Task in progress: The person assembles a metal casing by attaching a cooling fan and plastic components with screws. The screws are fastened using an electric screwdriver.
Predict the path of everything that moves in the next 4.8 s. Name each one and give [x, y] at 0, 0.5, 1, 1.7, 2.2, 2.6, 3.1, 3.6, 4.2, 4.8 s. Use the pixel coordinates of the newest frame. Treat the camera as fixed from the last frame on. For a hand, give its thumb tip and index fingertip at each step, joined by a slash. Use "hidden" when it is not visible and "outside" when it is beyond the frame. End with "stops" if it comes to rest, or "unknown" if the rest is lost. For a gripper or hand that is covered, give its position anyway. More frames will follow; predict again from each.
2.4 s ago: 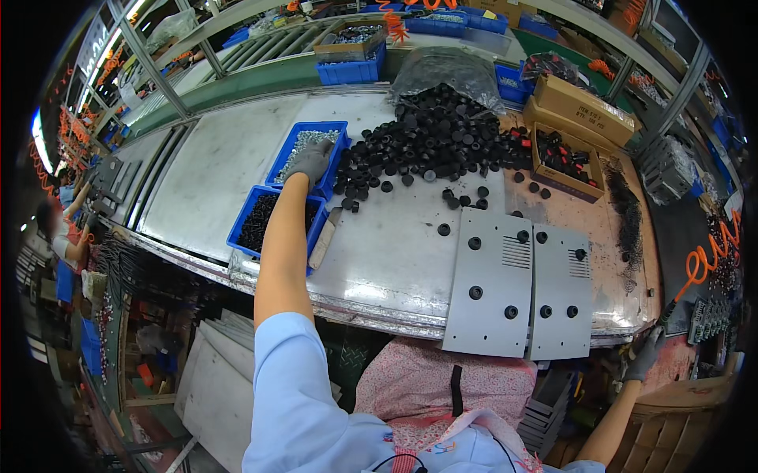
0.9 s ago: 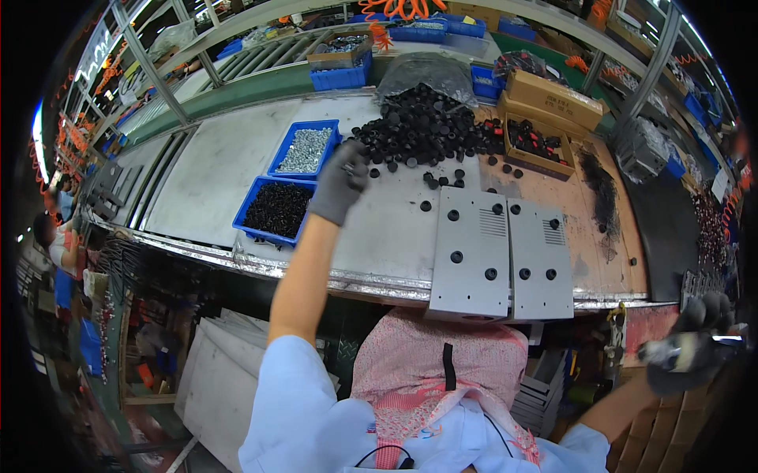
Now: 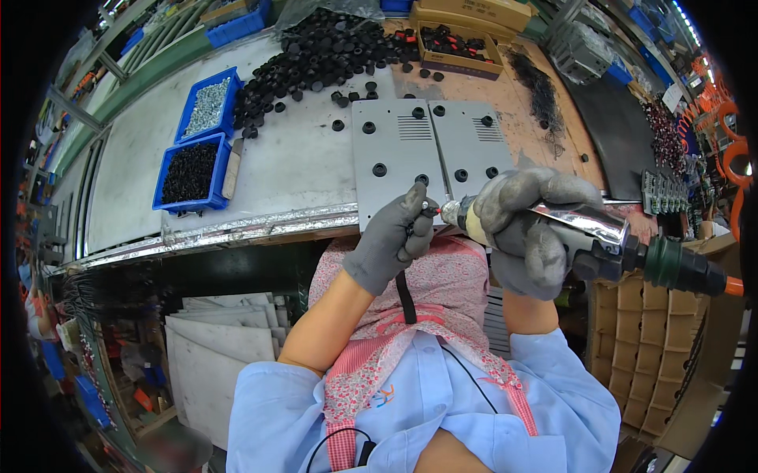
pneumatic screwdriver with orange hose: [580, 236] [556, 244] [536, 209] [518, 141] [418, 57] [400, 46] [391, 47] [568, 176] [599, 228] [598, 230]
handful of silver screws: [420, 215] [411, 206] [391, 197] hidden hidden hidden hidden [345, 132] [412, 208] hidden
black rubber foot: [368, 128] [368, 128] [368, 128] [372, 128] [365, 115] stops
left hand: [414, 183]/[424, 209] [404, 172]/[412, 205] [376, 167]/[397, 192] [366, 135]/[350, 127] [373, 118]/[362, 111] [373, 116]/[364, 110] [373, 116]/[364, 113] [320, 110]/[341, 109] [411, 167]/[428, 182] [420, 164]/[440, 194]
right hand: [550, 275]/[556, 180] [529, 279]/[551, 193] [537, 251]/[538, 173] [489, 142]/[502, 94] [378, 58]/[379, 47] [368, 56]/[368, 46] [365, 58]/[362, 48] [516, 180]/[520, 129] [543, 223]/[568, 166] [560, 246]/[580, 177]

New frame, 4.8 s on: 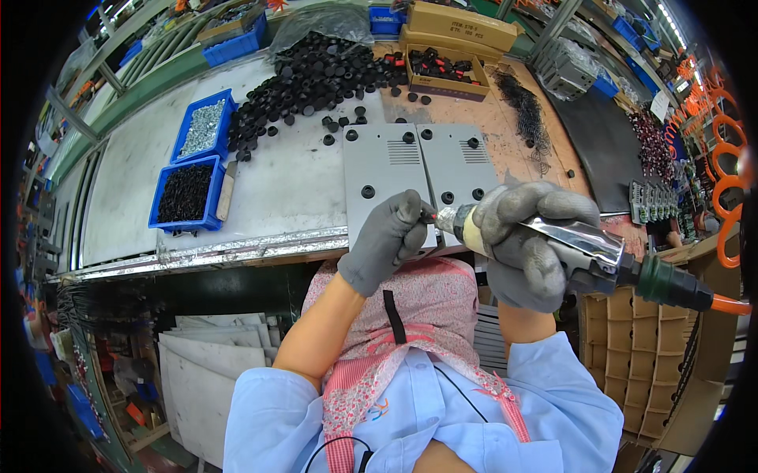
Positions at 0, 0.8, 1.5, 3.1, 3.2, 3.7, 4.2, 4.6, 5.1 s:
pneumatic screwdriver with orange hose: [574, 251] [506, 110] [450, 85] [579, 246] [581, 248] [589, 212] [496, 99] [478, 88] [512, 123]
left hand: [407, 190]/[427, 218] [413, 136]/[408, 127] [413, 143]/[408, 139] [430, 182]/[443, 216] [422, 178]/[443, 210] [429, 138]/[417, 123] [431, 144]/[426, 137] stops
right hand: [537, 267]/[557, 200] [465, 95]/[470, 83] [422, 87]/[424, 76] [538, 241]/[552, 190] [537, 241]/[566, 198] [559, 210]/[572, 160] [463, 92]/[464, 81] [453, 87]/[456, 77] [475, 113]/[485, 100]

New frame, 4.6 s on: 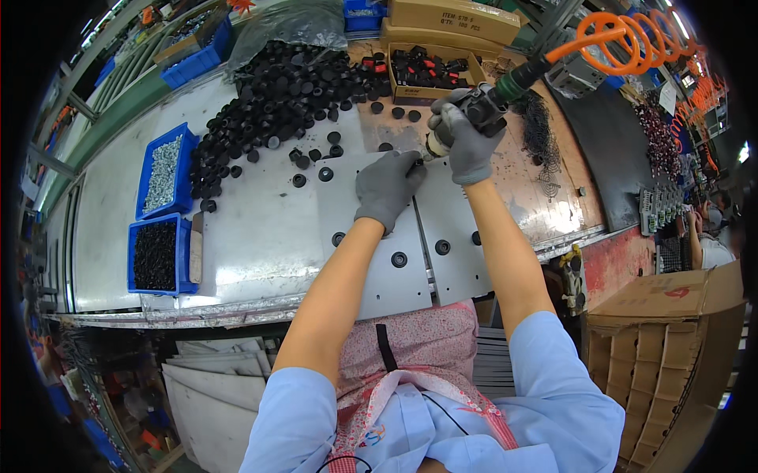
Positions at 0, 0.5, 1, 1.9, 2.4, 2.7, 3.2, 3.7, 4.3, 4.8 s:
pneumatic screwdriver with orange hose: [481, 110] [528, 178] [618, 349] [613, 380] [609, 383] [621, 369] [624, 288] [542, 136] [546, 135] [624, 340]
handful of silver screws: hidden hidden [420, 213] [444, 301] hidden hidden hidden hidden hidden [444, 174]
black rubber foot: [472, 176] [472, 176] [472, 176] [472, 176] [472, 176] [472, 176] [467, 165] [479, 162] stops
left hand: [421, 172]/[417, 161] [424, 169]/[419, 158] [395, 182]/[422, 186] [464, 265]/[481, 266] [455, 257]/[463, 281] [471, 233]/[483, 261] [471, 170]/[462, 158] [478, 168]/[472, 161] [473, 165]/[470, 155] [441, 147]/[447, 145]
right hand: [448, 109]/[452, 96] [479, 164]/[493, 143] [580, 333]/[614, 297] [574, 362]/[617, 328] [571, 371]/[614, 329] [582, 349]/[619, 318] [592, 253]/[615, 232] [515, 121]/[520, 113] [510, 124]/[521, 117] [596, 326]/[619, 295]

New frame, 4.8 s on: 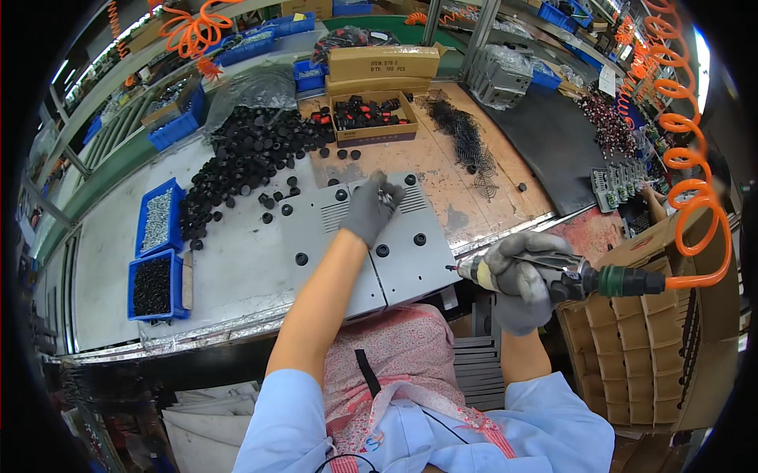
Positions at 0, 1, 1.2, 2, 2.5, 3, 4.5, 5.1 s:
pneumatic screwdriver with orange hose: [557, 277] [551, 374] [549, 364] [571, 317] [545, 275] [526, 253] [498, 362] [516, 356]
handful of silver screws: [386, 197] [422, 319] [421, 312] hidden hidden hidden [389, 335] hidden
black rubber foot: [419, 239] [419, 239] [419, 239] [419, 239] [450, 271] stops
left hand: [378, 175]/[385, 173] [410, 294]/[425, 317] [410, 285]/[425, 311] [424, 245]/[413, 230] [447, 279]/[444, 269] [451, 278]/[449, 267] [388, 305]/[403, 311] [402, 294]/[411, 294]
right hand: [521, 272]/[533, 237] [531, 370]/[543, 328] [527, 361]/[545, 323] [559, 318]/[572, 277] [514, 262]/[530, 239] [486, 246]/[496, 230] [465, 363]/[487, 316] [493, 364]/[508, 315]

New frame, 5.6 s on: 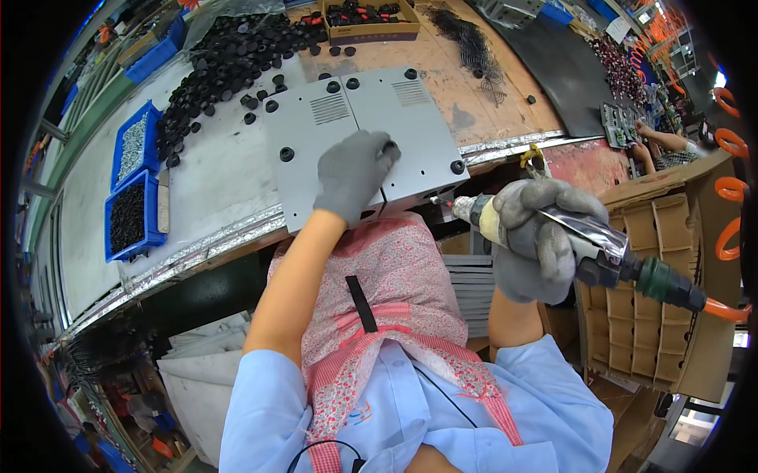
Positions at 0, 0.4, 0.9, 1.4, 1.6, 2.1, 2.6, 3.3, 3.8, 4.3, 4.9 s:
pneumatic screwdriver with orange hose: [578, 244] [512, 181] [478, 152] [535, 226] [531, 251] [508, 289] [509, 300] [522, 218] [442, 150] [461, 170] [458, 278]
handful of silver screws: hidden hidden hidden [339, 183] [360, 217] [360, 264] [375, 244] hidden hidden hidden [321, 238]
black rubber foot: [390, 148] [393, 189] [395, 184] [390, 187] stops
black rubber foot: [344, 160] [344, 160] [344, 160] [344, 160] [344, 160] [344, 160] [344, 160] [366, 190] [361, 191] [357, 198] [326, 226]
left hand: [393, 153]/[384, 150] [398, 198]/[394, 181] [400, 194]/[393, 184] [317, 146]/[349, 146] [330, 188]/[366, 184] [351, 231]/[375, 235] [360, 221]/[387, 244] [374, 195]/[371, 180] [378, 202]/[374, 186] [378, 192]/[378, 176] [300, 216]/[328, 209]
right hand: [555, 241]/[572, 191] [454, 166]/[468, 137] [419, 153]/[431, 130] [498, 223]/[498, 169] [505, 255]/[503, 190] [478, 295]/[483, 231] [473, 309]/[487, 247] [482, 208]/[486, 157] [387, 151]/[396, 128] [400, 156]/[407, 135] [400, 275]/[421, 213]

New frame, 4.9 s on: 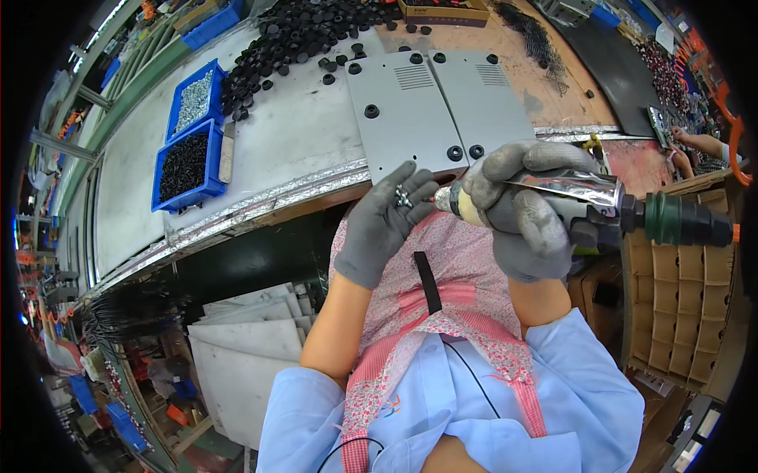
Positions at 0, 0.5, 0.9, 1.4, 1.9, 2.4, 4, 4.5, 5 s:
pneumatic screwdriver with orange hose: [574, 207] [572, 223] [566, 227] [568, 218] [577, 215] [484, 144] [519, 106] [548, 221] [458, 231]
black rubber foot: [371, 111] [371, 111] [371, 111] [371, 111] [366, 119] [378, 175] hidden [482, 151] [482, 151]
left hand: [383, 173]/[411, 169] [395, 184]/[420, 199] [398, 178]/[415, 202] [398, 171]/[416, 193] [377, 121]/[363, 114] [386, 185]/[378, 166] [444, 163]/[429, 155] [420, 183]/[448, 196] [372, 175]/[405, 204]
right hand: [522, 205]/[544, 147] [502, 227]/[538, 175] [501, 239]/[536, 175] [511, 234]/[540, 164] [517, 212]/[554, 160] [413, 146]/[421, 113] [468, 105]/[479, 86] [502, 216]/[525, 179] [466, 265]/[480, 220]

